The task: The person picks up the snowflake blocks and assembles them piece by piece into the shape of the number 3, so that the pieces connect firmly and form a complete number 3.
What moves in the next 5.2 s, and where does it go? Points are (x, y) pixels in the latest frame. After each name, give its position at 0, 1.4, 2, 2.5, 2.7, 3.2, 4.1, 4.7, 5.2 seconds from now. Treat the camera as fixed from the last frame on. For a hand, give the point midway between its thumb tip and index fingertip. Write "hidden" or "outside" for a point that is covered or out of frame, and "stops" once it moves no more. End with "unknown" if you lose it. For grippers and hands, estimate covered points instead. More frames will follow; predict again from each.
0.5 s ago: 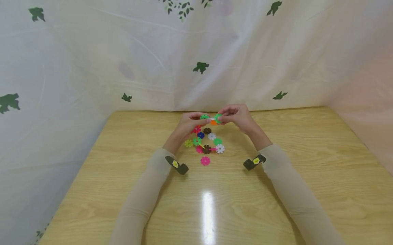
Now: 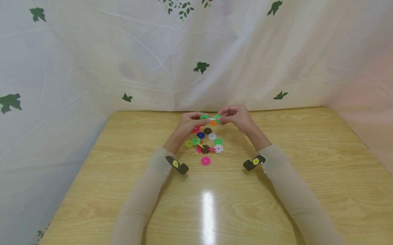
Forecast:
pink snowflake block: (206, 161) (206, 161) (206, 161) (206, 161) (206, 161) (205, 162) (213, 162) (221, 137) (224, 110)
right hand: (219, 117) (219, 115) (212, 138) (207, 158) (206, 161) (206, 164) (213, 164) (220, 135) (225, 109)

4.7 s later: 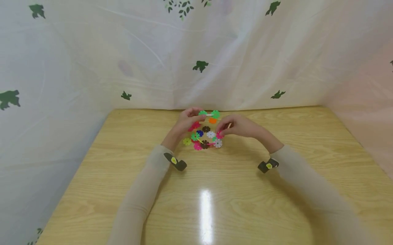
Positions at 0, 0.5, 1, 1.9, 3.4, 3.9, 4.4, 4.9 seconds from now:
pink snowflake block: (220, 135) (222, 109) (220, 109) (214, 115) (215, 119) stops
left hand: (205, 114) (208, 115) (210, 119) (213, 123) stops
right hand: (219, 133) (223, 107) (221, 108) (216, 113) (216, 118) stops

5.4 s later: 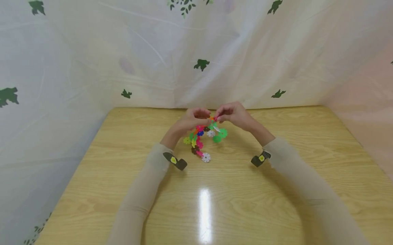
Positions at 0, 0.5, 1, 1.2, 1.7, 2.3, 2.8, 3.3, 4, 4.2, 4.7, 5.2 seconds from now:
multicolored snowflake block assembly: (200, 132) (200, 133) (202, 127) (201, 127) (197, 121) (194, 114) (195, 114) (197, 114) stops
pink snowflake block: (217, 118) (220, 123) (219, 124) (217, 125) (213, 127) (211, 120) (212, 121) (213, 121) (213, 120) stops
left hand: (211, 118) (207, 119) (210, 129) (209, 129) (204, 128) (203, 121) stops
right hand: (217, 119) (220, 122) (220, 125) (218, 126) (216, 129) (217, 138) (212, 124) (212, 123) (212, 122) (212, 122) (216, 122) (214, 119)

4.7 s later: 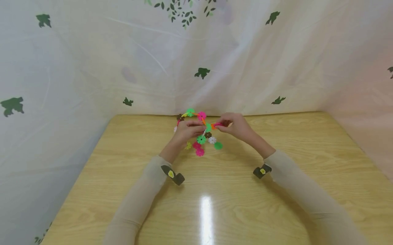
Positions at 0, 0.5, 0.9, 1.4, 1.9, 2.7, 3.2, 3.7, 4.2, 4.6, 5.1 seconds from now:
green snowflake block: (218, 146) (218, 146) (218, 146) (218, 146) (218, 146) (218, 146) (218, 146) (217, 145) (220, 142) (221, 131) (219, 119)
right hand: (216, 128) (215, 125) (215, 125) (215, 126) (215, 128) (219, 132) (219, 144) (218, 145) (220, 143) (220, 129) (221, 119)

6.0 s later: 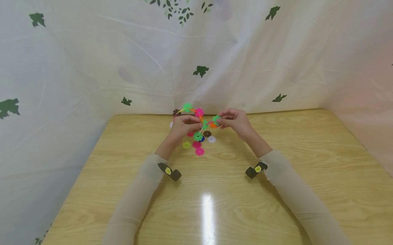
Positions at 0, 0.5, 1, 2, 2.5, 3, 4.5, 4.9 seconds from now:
white snowflake block: (212, 140) (212, 140) (212, 140) (212, 140) (212, 140) (211, 139) (221, 117) (221, 116)
right hand: (218, 119) (217, 118) (217, 117) (217, 132) (213, 139) (213, 139) (222, 117) (222, 117)

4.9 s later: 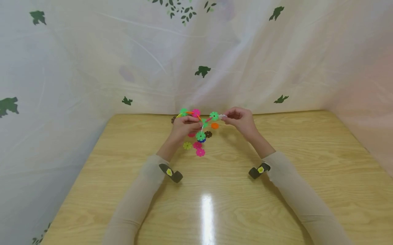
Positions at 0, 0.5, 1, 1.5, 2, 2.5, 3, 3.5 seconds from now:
multicolored snowflake block assembly: (194, 116) (197, 118) (198, 125) (197, 121) (194, 117) (194, 117) (195, 117) (198, 123)
left hand: (202, 123) (205, 126) (205, 131) (205, 128) (202, 126) (202, 126) (203, 125) (203, 129)

